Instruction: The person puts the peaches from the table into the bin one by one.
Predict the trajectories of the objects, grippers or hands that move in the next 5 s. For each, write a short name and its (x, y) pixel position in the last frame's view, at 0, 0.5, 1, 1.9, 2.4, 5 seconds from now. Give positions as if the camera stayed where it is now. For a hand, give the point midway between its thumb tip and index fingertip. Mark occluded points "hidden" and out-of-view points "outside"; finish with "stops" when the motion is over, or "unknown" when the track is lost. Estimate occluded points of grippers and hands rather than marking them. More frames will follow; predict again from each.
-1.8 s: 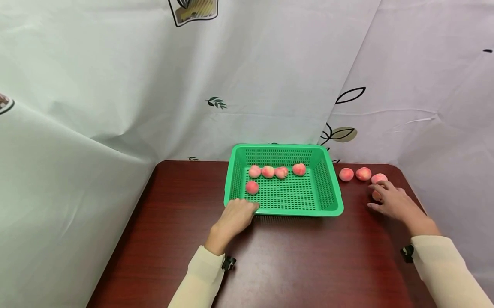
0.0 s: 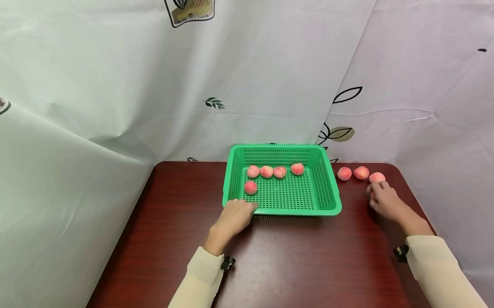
pink peach: (370, 188) (365, 179) (345, 174) (297, 170) (279, 174) (267, 187)
right hand: (371, 197) (361, 182) (341, 172) (290, 166) (275, 174) (263, 193)

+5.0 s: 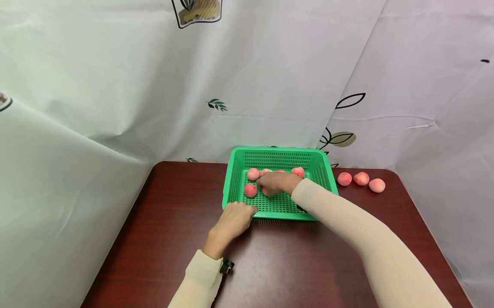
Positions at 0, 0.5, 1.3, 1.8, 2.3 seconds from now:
right hand: (264, 196) (262, 193) (257, 190) (257, 178) (267, 165)

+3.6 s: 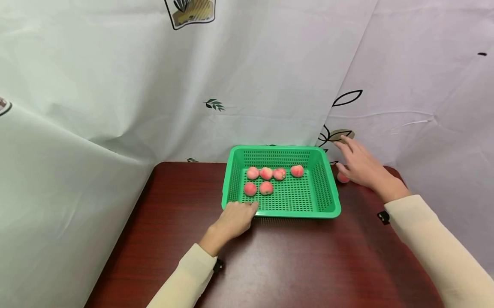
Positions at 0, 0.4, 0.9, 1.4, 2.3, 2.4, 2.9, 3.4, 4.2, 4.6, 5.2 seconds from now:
pink peach: (343, 176) (343, 176) (343, 176) hidden hidden hidden hidden (341, 170) (334, 160) (321, 164) (302, 171)
right hand: (337, 153) (342, 162) (335, 170) (329, 174) (329, 179) (328, 178) (332, 177) (338, 171) (328, 161) (315, 167) (294, 174)

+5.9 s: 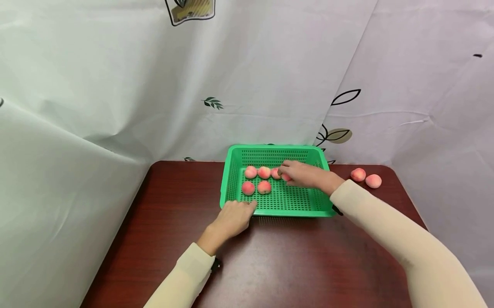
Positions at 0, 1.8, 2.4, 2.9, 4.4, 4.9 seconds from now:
pink peach: (286, 176) hidden (280, 187) stops

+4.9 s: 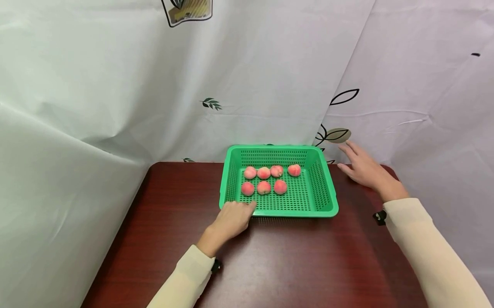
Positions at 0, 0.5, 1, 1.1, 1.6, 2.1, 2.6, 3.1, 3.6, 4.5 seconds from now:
pink peach: hidden hidden hidden hidden hidden hidden hidden hidden (347, 168) (331, 156)
right hand: (338, 156) (345, 162) (344, 165) (344, 166) (345, 172) (346, 176) (346, 177) (346, 176) (342, 167) (324, 155)

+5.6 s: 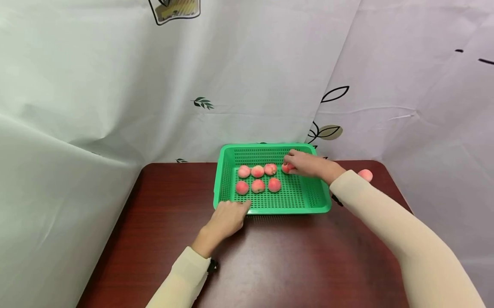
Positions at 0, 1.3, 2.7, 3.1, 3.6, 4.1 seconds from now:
pink peach: (289, 167) (292, 179) (290, 182) stops
right hand: (285, 171) (288, 184) (285, 185) (283, 186) (281, 186) (280, 178)

